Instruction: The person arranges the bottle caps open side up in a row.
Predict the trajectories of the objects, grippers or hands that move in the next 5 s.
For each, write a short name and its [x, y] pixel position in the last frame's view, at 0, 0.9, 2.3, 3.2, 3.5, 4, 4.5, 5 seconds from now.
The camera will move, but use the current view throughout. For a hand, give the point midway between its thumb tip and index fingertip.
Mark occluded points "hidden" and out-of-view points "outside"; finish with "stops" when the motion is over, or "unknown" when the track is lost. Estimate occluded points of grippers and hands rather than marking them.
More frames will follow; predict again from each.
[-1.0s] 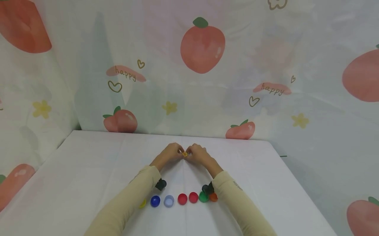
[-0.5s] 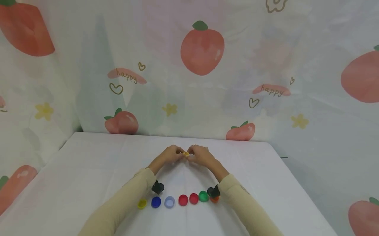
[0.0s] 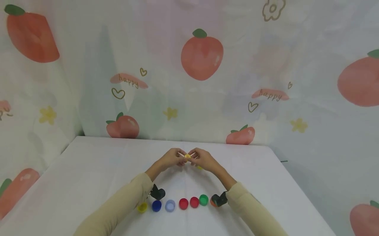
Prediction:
small amber-yellow bottle cap: [187, 156] hidden [211, 183] [224, 197] [225, 200] stops
left hand: [193, 157] [197, 161] [215, 181] [216, 188] [214, 187] [212, 182] [205, 167] [204, 160]
right hand: [195, 157] [198, 162] [218, 183] [230, 197] [231, 200] [229, 192] [224, 180] [215, 166]

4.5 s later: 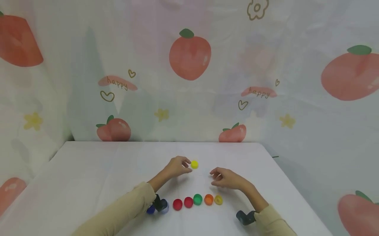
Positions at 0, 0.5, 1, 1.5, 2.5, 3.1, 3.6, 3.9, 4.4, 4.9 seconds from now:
bright yellow bottle cap: [194, 165] [194, 165] [194, 164] [194, 163] [195, 164] [203, 170] [208, 172] [212, 176] [224, 187] [229, 197]
left hand: [198, 166] [197, 160] [198, 161] [199, 164] [201, 164] [208, 170] [214, 172] [217, 177] [219, 185] [213, 182]
right hand: [217, 178] [208, 165] [204, 164] [202, 164] [204, 167] [210, 171] [215, 174] [218, 178] [229, 187] [233, 198]

